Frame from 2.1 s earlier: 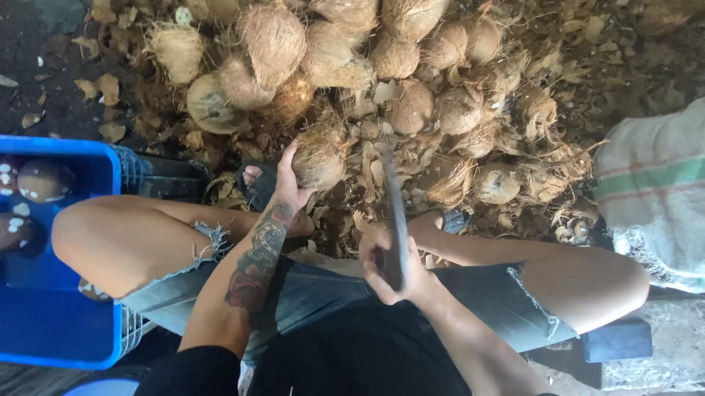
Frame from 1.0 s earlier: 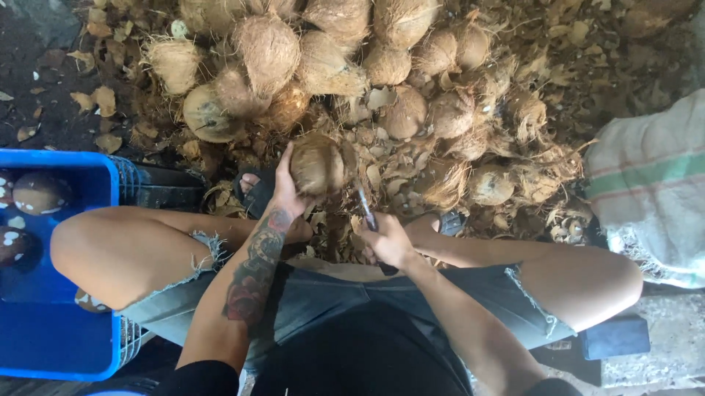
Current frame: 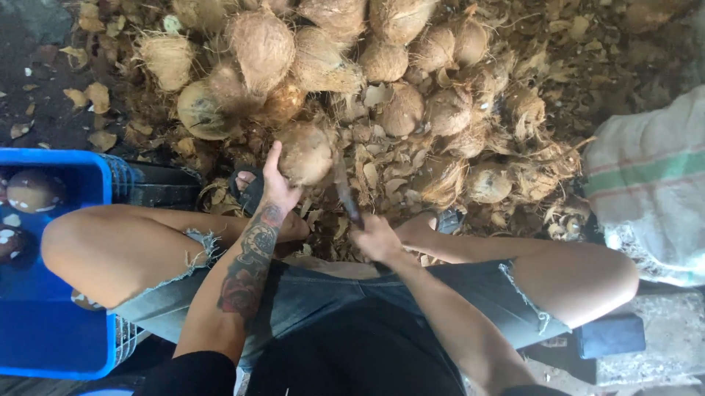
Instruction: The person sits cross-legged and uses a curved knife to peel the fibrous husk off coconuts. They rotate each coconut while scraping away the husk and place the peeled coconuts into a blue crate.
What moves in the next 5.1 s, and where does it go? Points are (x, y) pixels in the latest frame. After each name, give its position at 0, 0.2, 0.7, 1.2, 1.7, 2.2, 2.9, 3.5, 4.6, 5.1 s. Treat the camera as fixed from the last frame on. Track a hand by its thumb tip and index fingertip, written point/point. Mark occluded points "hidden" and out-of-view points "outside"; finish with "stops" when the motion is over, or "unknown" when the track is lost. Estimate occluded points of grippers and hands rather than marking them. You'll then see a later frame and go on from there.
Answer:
coconut with white nicks: (305, 154) (305, 156) (302, 157) (310, 165) (309, 165) (313, 164) (309, 161) (308, 163) (309, 164) (310, 175)
curved knife: (348, 198) (369, 194) (360, 200) (364, 205) (469, 280) (479, 255) (359, 207) (353, 202) (369, 210) (493, 265)
left hand: (274, 142)/(296, 142) (267, 144)/(299, 143) (265, 140)/(299, 145) (279, 142)/(302, 142) (282, 143)/(295, 140) (289, 141)/(307, 138) (284, 142)/(308, 139) (292, 148)/(303, 148) (282, 145)/(309, 145) (278, 151)/(316, 154)
right hand: (357, 238)/(359, 243) (371, 230)/(367, 233) (368, 241)/(372, 246) (361, 240)/(364, 249) (374, 261)/(374, 260) (369, 243)/(373, 249) (367, 238)/(369, 250) (363, 236)/(368, 249) (362, 225)/(364, 232) (390, 253)/(388, 256)

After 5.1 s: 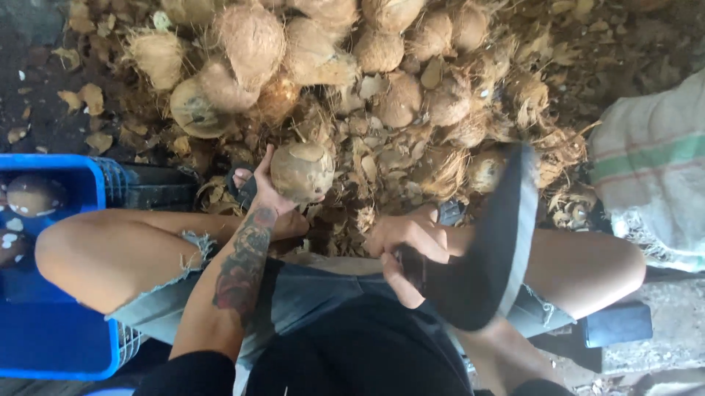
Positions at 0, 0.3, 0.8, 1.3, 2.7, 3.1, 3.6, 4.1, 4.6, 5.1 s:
coconut with white nicks: (302, 172) (301, 173) (297, 173) (296, 159) (301, 159) (310, 162) (303, 158) (312, 169) (305, 155) (307, 157)
curved knife: (485, 264) (514, 307) (413, 213) (364, 199) (439, 253) (348, 191) (368, 197) (367, 199) (370, 205) (363, 201)
left hand: (267, 149)/(307, 150) (270, 146)/(299, 149) (269, 144)/(297, 145) (258, 146)/(283, 140) (273, 143)/(292, 139) (286, 142)/(305, 139) (272, 138)/(298, 134) (289, 144)/(307, 143) (251, 134)/(284, 122) (279, 138)/(300, 136)
right hand: (380, 253)/(377, 257) (398, 291)/(404, 293) (371, 245)/(373, 253) (345, 245)/(358, 249) (366, 230)/(368, 234) (356, 234)/(357, 236) (366, 236)/(367, 239) (366, 232)/(367, 239) (364, 236)/(365, 240) (357, 235)/(357, 235)

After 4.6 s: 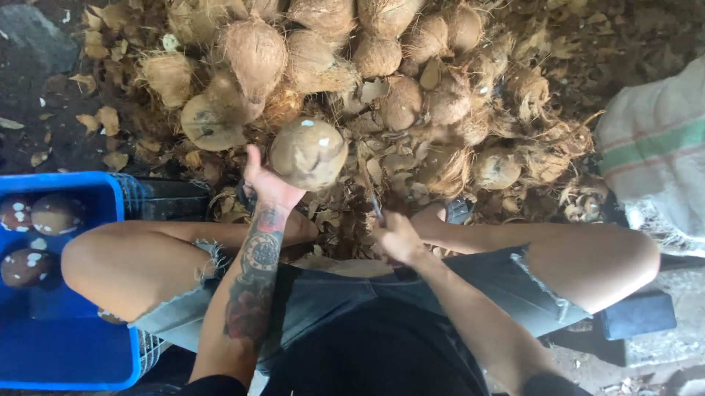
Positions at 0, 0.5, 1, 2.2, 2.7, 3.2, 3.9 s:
curved knife: (374, 200) (368, 197) (360, 193) (399, 231) (386, 189) (379, 199) (354, 189)
left hand: (255, 136)/(286, 124) (282, 140)/(303, 137) (283, 143)/(302, 137) (297, 136)/(310, 136) (275, 136)/(303, 128) (275, 142)/(296, 138) (294, 144)/(307, 139)
right hand: (370, 231)/(372, 235) (363, 230)/(363, 231) (365, 228)/(369, 230) (363, 237)/(358, 234) (367, 224)/(374, 215) (373, 224)/(371, 230) (357, 233)/(359, 237)

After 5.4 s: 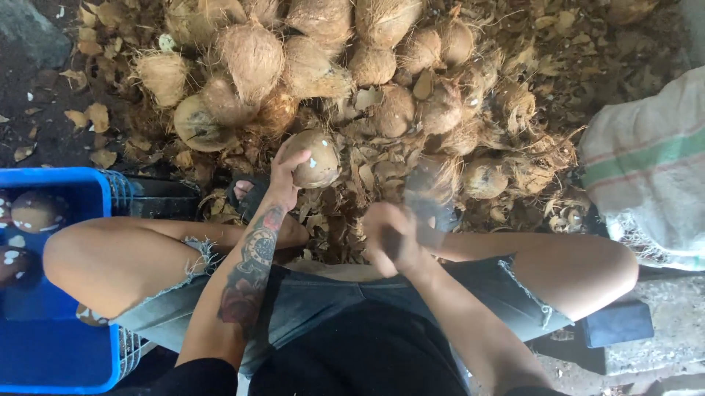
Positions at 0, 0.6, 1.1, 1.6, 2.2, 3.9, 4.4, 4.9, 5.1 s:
coconut with white nicks: (313, 158) (307, 153) (306, 145) (303, 162) (304, 174) (298, 160) (292, 153) (300, 164) (299, 165)
curved knife: (416, 215) (352, 193) (374, 161) (351, 200) (350, 208) (344, 204) (377, 190) (350, 203) (332, 198)
left hand: (309, 153)/(303, 135) (312, 151)/(298, 129) (278, 141)/(292, 130) (290, 146)/(291, 137) (296, 168)/(293, 151) (271, 145)/(292, 142) (245, 129)/(275, 115) (280, 153)/(284, 141) (278, 137)/(291, 133)
right hand: (359, 230)/(361, 230) (363, 227)/(359, 225) (355, 192)/(361, 187) (345, 226)/(348, 238) (362, 242)/(362, 244) (354, 236)/(355, 244) (355, 232)/(361, 221) (344, 233)/(345, 238) (349, 234)/(350, 234)

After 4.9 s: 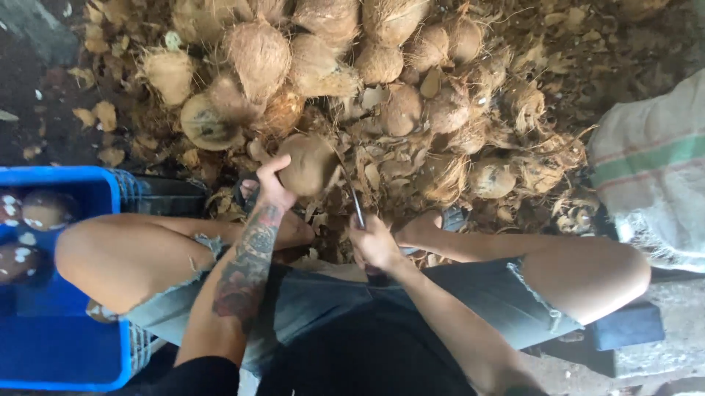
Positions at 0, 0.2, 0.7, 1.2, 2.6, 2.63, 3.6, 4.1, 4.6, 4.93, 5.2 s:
coconut with white nicks: (305, 164) (305, 165) (310, 162) (303, 174) (305, 162) (306, 162) (296, 180) (245, 124) (106, 214) (22, 268) (107, 237)
curved knife: (356, 204) (338, 199) (357, 211) (399, 179) (348, 197) (351, 208) (360, 164) (354, 166) stops
left hand: (286, 153)/(289, 140) (284, 137)/(297, 132) (291, 147)/(296, 138) (276, 148)/(300, 148) (277, 138)/(298, 140) (278, 137)/(297, 142) (280, 159)/(293, 161) (222, 113)/(247, 105) unknown
right hand: (349, 234)/(350, 239) (354, 236)/(356, 235) (352, 233)/(345, 228) (382, 216)/(378, 211) (353, 234)/(356, 224) (354, 240)/(355, 230) (372, 192)/(379, 175) (237, 168)/(259, 99) unknown

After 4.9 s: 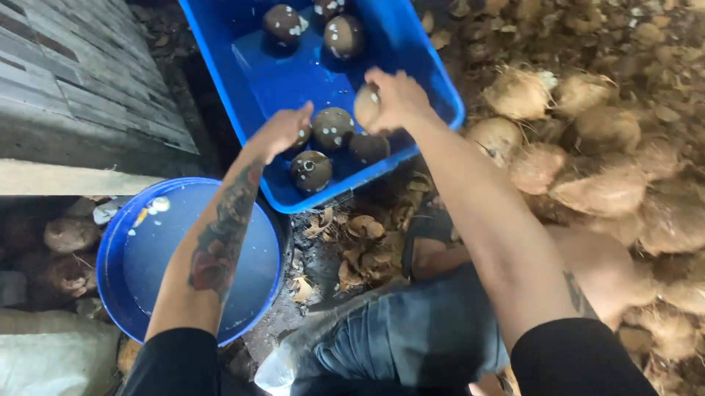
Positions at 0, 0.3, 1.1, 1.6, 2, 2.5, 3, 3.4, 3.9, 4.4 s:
coconut with white nicks: (374, 107) (389, 134) (376, 111) (376, 111) (376, 111) hidden hidden hidden hidden hidden
curved knife: (539, 314) (539, 314) (539, 314) (539, 314) (539, 314) (506, 306) outside outside outside outside
coconut with shaggy brown husk: outside outside outside outside outside outside outside (559, 395) (545, 385) outside
left hand: (314, 105)/(314, 124) (310, 126)/(295, 132) (306, 112)/(302, 108) outside/(665, 58) (601, 258)/(559, 236) (507, 241)/(490, 225) (551, 291)/(554, 282) outside/(564, 390) outside/(562, 378) outside
right hand: (373, 136)/(368, 82) (392, 139)/(380, 107) (401, 111)/(400, 104) outside (577, 352)/(569, 344) (493, 343)/(500, 336) outside outside outside outside

